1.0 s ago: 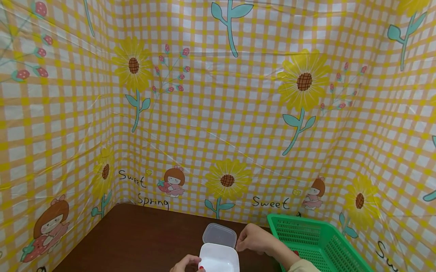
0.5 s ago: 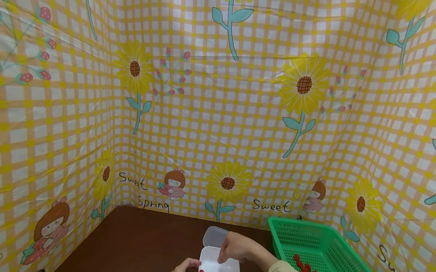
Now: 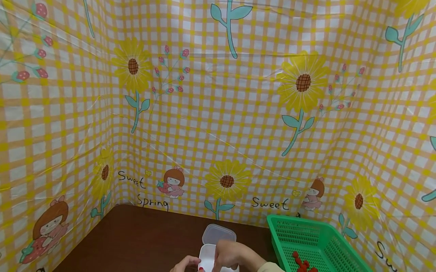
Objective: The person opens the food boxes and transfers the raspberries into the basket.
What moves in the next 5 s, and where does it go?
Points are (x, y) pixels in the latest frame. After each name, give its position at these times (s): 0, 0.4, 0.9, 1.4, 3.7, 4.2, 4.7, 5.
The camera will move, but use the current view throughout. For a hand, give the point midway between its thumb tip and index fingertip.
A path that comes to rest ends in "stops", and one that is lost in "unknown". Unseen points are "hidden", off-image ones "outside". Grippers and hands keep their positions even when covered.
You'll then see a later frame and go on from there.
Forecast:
right hand: (228, 268) (228, 271) outside (230, 271) (220, 271) outside (219, 271) (219, 265)

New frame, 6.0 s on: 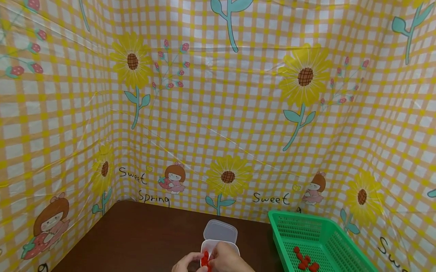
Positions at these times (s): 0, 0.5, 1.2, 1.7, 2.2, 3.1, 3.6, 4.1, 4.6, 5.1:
red raspberry: (209, 267) (210, 266) (214, 253) (232, 236) (257, 224) (290, 236) (295, 249) (293, 263) stops
right hand: (223, 263) (223, 263) (226, 251) (244, 235) (268, 223) (301, 233) (311, 243) (313, 244) (298, 234) (282, 223)

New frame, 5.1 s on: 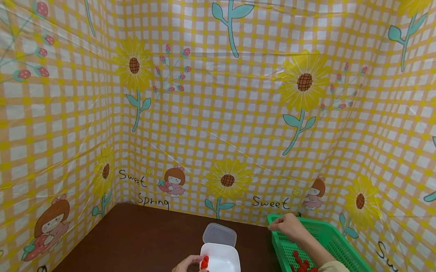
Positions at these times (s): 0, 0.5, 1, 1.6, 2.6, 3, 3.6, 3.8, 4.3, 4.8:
red raspberry: (204, 264) (204, 264) (204, 264) (204, 264) (204, 264) (203, 265) (203, 266) (203, 266) (206, 261) (217, 247)
right hand: (281, 227) (260, 229) (242, 235) (229, 244) (219, 262) (219, 263) (218, 264) (218, 264) (221, 260) (230, 247)

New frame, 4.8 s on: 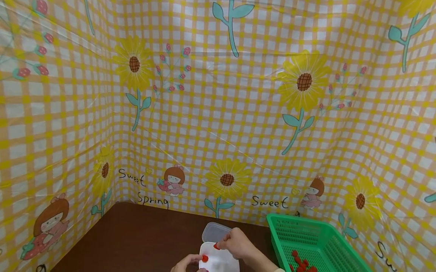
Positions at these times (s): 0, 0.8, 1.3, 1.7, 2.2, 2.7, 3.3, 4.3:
red raspberry: (217, 246) (243, 234) (261, 232) (274, 235) (289, 242) (292, 253) (293, 261) (293, 261)
right hand: (230, 246) (255, 232) (274, 232) (287, 234) (304, 240) (309, 246) (308, 246) (279, 235)

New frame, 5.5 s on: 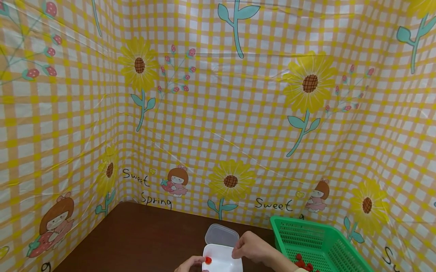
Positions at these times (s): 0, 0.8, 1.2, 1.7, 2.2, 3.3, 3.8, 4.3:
red raspberry: hidden hidden hidden hidden hidden (212, 266) (215, 263) (228, 250)
right hand: (245, 253) (232, 266) (231, 271) outside outside outside (230, 263) (240, 250)

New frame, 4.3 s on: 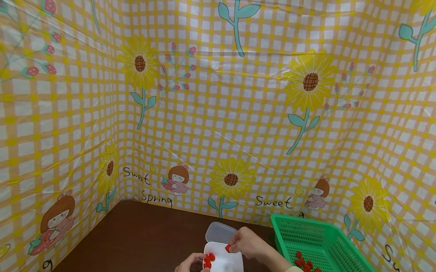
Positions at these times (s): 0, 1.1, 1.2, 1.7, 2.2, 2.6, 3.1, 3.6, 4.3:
red raspberry: (228, 248) (278, 232) (281, 233) (293, 240) (293, 252) (290, 255) hidden hidden hidden
right hand: (241, 248) (288, 231) (293, 233) (308, 239) (310, 246) (311, 249) (306, 236) (286, 231) (258, 240)

